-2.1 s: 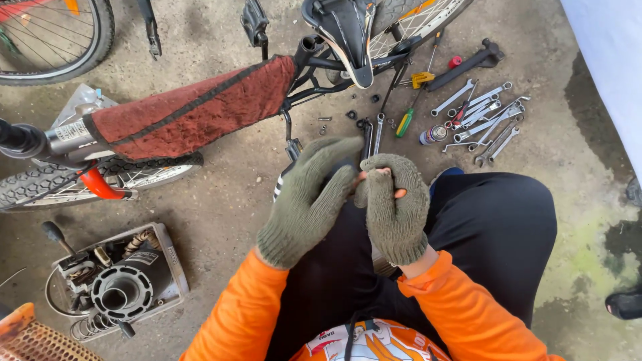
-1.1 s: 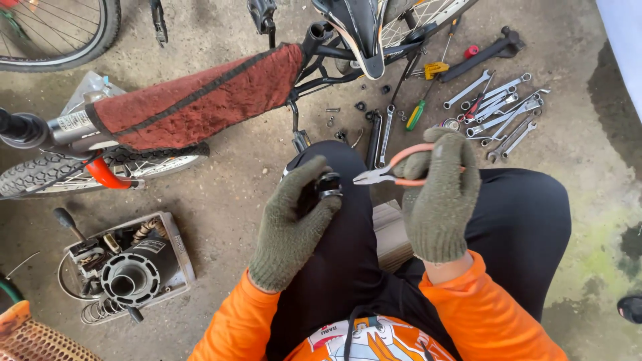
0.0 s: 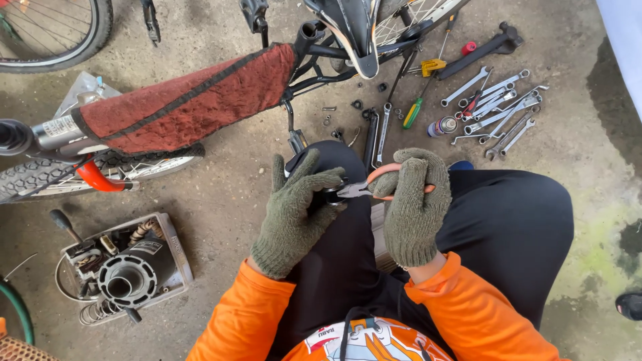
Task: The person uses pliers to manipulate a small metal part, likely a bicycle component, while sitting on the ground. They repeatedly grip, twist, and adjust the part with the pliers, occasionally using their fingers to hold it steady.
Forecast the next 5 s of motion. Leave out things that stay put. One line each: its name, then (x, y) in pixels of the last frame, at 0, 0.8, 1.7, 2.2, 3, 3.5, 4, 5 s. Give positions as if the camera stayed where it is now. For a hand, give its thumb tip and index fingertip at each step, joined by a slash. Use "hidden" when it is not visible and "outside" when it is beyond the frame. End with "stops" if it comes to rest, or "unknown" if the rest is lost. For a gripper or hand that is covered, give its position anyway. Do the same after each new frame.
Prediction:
orange-handled pliers: (377, 186) (364, 186) (367, 141) (445, 99) hidden hidden hidden hidden
left hand: (343, 202)/(339, 179) (353, 205)/(342, 181) (358, 158)/(369, 128) (447, 114)/(472, 93) (452, 108)/(435, 150) (524, 64)/(492, 105) (512, 81)/(519, 106) (491, 90)/(491, 100)
right hand: (402, 162)/(388, 149) (372, 162)/(357, 155) (371, 148)/(365, 129) (484, 97)/(470, 98) (490, 107)/(481, 156) (516, 53)/(512, 59) (525, 35)/(517, 22) (489, 45)/(484, 38)

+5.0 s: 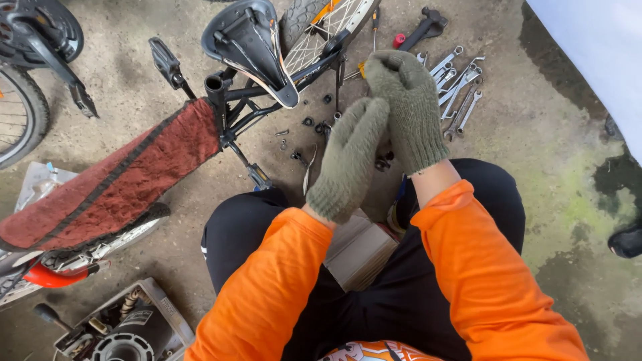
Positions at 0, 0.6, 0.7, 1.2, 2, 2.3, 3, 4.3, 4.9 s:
orange-handled pliers: hidden (399, 100) (401, 104) (368, 114) (357, 97) (362, 109) (361, 88) (321, 99) (339, 95)
metal seat clamp: hidden hidden hidden (353, 80) (356, 58) (366, 75) (369, 58) (326, 68) (350, 66)
left hand: (384, 109)/(389, 118) (384, 108)/(398, 132) (384, 114)/(371, 151) (356, 90)/(392, 101) (363, 101)/(364, 91) (365, 108)/(370, 106) (352, 86)/(343, 72) (333, 107)/(307, 104) (330, 96)/(322, 101)
right hand: (371, 66)/(366, 59) (396, 81)/(398, 39) (383, 80)/(379, 51) (391, 91)/(391, 65) (403, 101)/(365, 116) (382, 115)/(368, 128) (366, 103)/(369, 125) (306, 135)/(325, 139) (334, 126)/(337, 132)

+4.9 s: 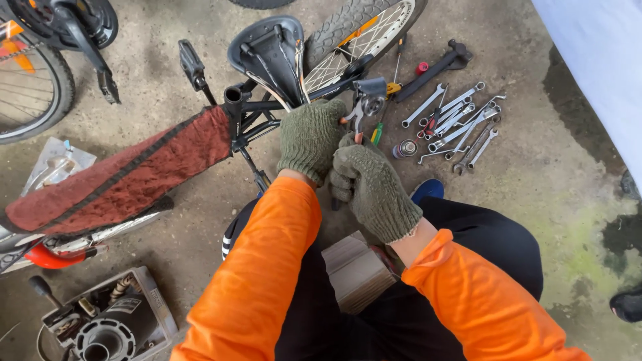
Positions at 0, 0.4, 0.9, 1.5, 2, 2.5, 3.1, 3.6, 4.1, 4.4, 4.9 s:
orange-handled pliers: (356, 120) (359, 123) (361, 112) (374, 111) (392, 108) (393, 116) (392, 129) (396, 120) (391, 121) (388, 124) (395, 127)
metal seat clamp: (370, 94) (373, 97) (375, 80) (394, 84) (400, 67) (395, 63) (392, 73) (400, 80) (389, 85) (384, 85) (379, 76)
left hand: (346, 120)/(338, 123) (359, 106)/(349, 109) (368, 115)/(354, 103) (379, 116)/(360, 79) (390, 129)/(385, 62) (397, 80)/(404, 49) (408, 73)/(422, 51) (397, 58)/(411, 52) (374, 59)/(392, 51) (368, 96)/(369, 61) (356, 43)/(394, 43)
right hand: (346, 151)/(349, 156) (340, 152)/(353, 170) (352, 133)/(372, 152) (353, 136)/(370, 157) (406, 120)/(408, 146) (366, 125)/(369, 120) (370, 142)/(368, 120) (375, 140)/(379, 141) (374, 141)/(380, 135) (373, 150)/(381, 145) (379, 142)/(385, 154)

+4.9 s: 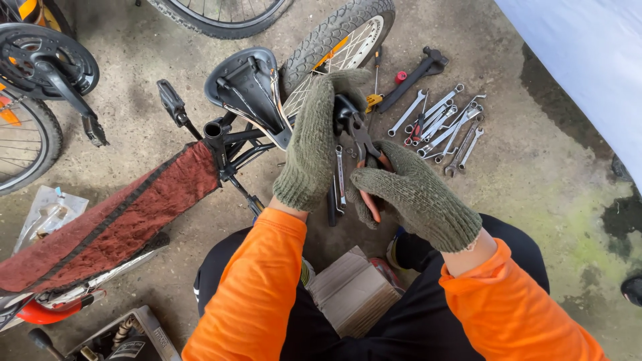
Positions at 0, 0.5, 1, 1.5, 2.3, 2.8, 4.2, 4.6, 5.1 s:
orange-handled pliers: (367, 158) (377, 154) (380, 152) (376, 149) (355, 148) (362, 149) (394, 165) (414, 157) (406, 153)
metal seat clamp: (345, 111) (374, 126) (377, 121) (376, 124) (349, 125) (376, 134) (357, 150) (372, 169) (382, 179)
left hand: (317, 84)/(356, 78) (369, 109)/(397, 100) (363, 131)/(368, 77) (377, 176)/(382, 146) (353, 129)/(349, 115) (387, 156)/(389, 126) (386, 170)/(373, 121) (387, 186)/(392, 142) (391, 191)/(403, 151)
right hand: (353, 174)/(361, 185) (356, 169)/(367, 179) (370, 165)/(371, 169) (378, 168)/(369, 167) (351, 180)/(348, 159) (378, 163)/(378, 159) (381, 162)/(375, 143) (406, 148)/(402, 134) (390, 146)/(388, 133)

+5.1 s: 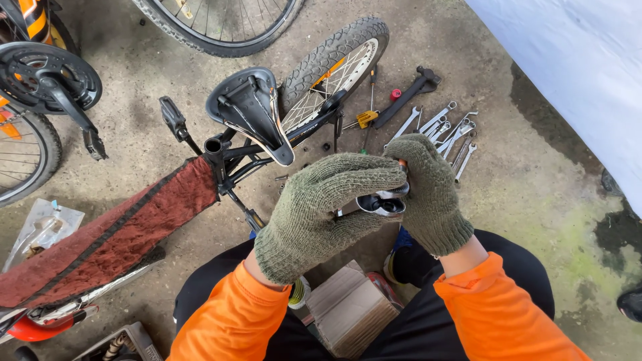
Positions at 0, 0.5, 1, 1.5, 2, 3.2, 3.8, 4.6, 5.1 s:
orange-handled pliers: (403, 172) (403, 175) (398, 184) (390, 182) (381, 180) (365, 180) (365, 179) (366, 184) (371, 180)
metal seat clamp: (381, 201) (378, 197) (379, 194) (384, 197) (324, 137) (361, 156) (346, 147) (357, 154) (348, 153)
left hand: (390, 212)/(400, 174) (389, 211)/(396, 171) (393, 212)/(389, 167) (405, 218)/(400, 168) (305, 129)/(320, 99) (351, 132)/(357, 109) (341, 117)/(342, 107) (349, 132)/(355, 146) (364, 152)/(359, 132)
right hand: (388, 166)/(385, 153) (386, 164)/(385, 151) (377, 178)/(376, 153) (399, 160)/(370, 159) (356, 184)/(366, 168) (347, 186)/(347, 183) (353, 188)/(360, 179) (352, 190)/(357, 182) (343, 182)/(352, 171)

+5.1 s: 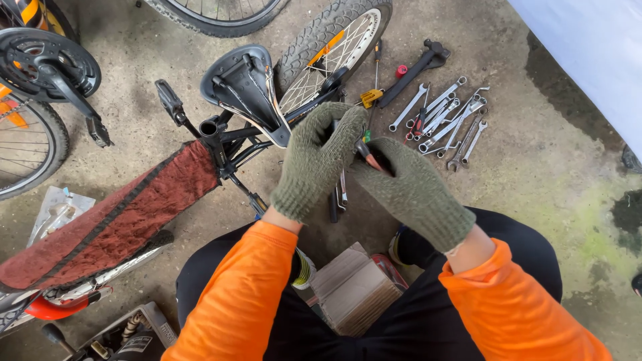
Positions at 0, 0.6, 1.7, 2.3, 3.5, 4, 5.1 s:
orange-handled pliers: (372, 160) (370, 162) (377, 178) (371, 165) (373, 177) (367, 177) (388, 145)
metal seat clamp: (346, 132) (334, 141) (353, 158) (354, 150) (354, 158) (349, 154) (375, 107)
left hand: (363, 130)/(358, 109) (323, 74)/(340, 96) (356, 166)/(368, 116) (348, 113)/(368, 115) (355, 105)/(368, 119) (335, 106)/(355, 129) (378, 123)/(373, 82)
right hand: (342, 163)/(353, 152) (353, 172)/(366, 180) (362, 192)/(383, 201) (365, 203)/(359, 185) (362, 192)/(365, 193) (363, 197)/(365, 195) (378, 146)/(390, 140)

